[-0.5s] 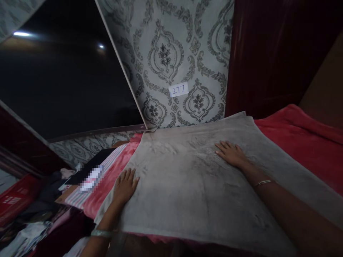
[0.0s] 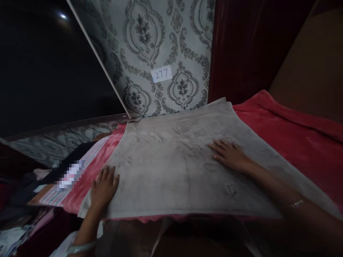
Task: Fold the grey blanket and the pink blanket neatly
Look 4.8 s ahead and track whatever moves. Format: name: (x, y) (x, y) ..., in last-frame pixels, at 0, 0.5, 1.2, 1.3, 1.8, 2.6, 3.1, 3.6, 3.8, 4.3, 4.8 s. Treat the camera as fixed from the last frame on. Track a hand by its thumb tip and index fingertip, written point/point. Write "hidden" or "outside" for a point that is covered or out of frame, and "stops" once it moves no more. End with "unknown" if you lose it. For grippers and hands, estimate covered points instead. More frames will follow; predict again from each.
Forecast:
grey blanket: (183, 158) (183, 157) (175, 155) (175, 155) (176, 152) (186, 156) (186, 156) (183, 155) (184, 155) (184, 155) (182, 157)
left hand: (115, 176)/(112, 168) (122, 175)/(120, 167) (187, 177)/(186, 161) (187, 177)/(186, 161) (184, 176)/(185, 161) (138, 196)/(132, 182) (159, 172)/(155, 158) (110, 188)/(102, 181) (100, 194)/(96, 188) (83, 197)/(88, 199) (152, 147)/(149, 138)
right hand: (212, 154)/(209, 145) (222, 161)/(218, 149) (259, 173)/(261, 160) (265, 176)/(268, 163) (220, 145)/(219, 136) (231, 146)/(232, 140) (205, 150)/(202, 142) (204, 155)/(201, 146) stops

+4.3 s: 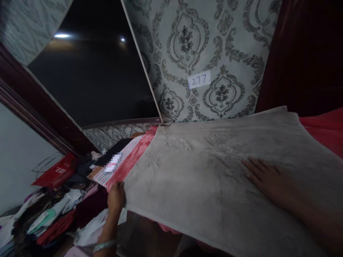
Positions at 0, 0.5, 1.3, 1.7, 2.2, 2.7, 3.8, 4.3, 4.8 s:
grey blanket: (219, 168) (214, 169) (211, 161) (212, 159) (207, 163) (205, 155) (215, 170) (215, 173) (216, 170)
left hand: (121, 182)/(124, 185) (181, 152)/(179, 142) (217, 139)/(215, 133) (168, 137)/(165, 134) (190, 136)/(187, 130) (204, 142)/(202, 136) (161, 151)/(160, 145) (146, 166)/(144, 159) (161, 200)/(161, 183)
right hand: (247, 175)/(244, 161) (245, 174)/(242, 161) (243, 146)/(243, 138) (243, 148)/(243, 140) (233, 139)/(233, 134) (244, 133)/(243, 127) (325, 175)/(326, 163) outside outside

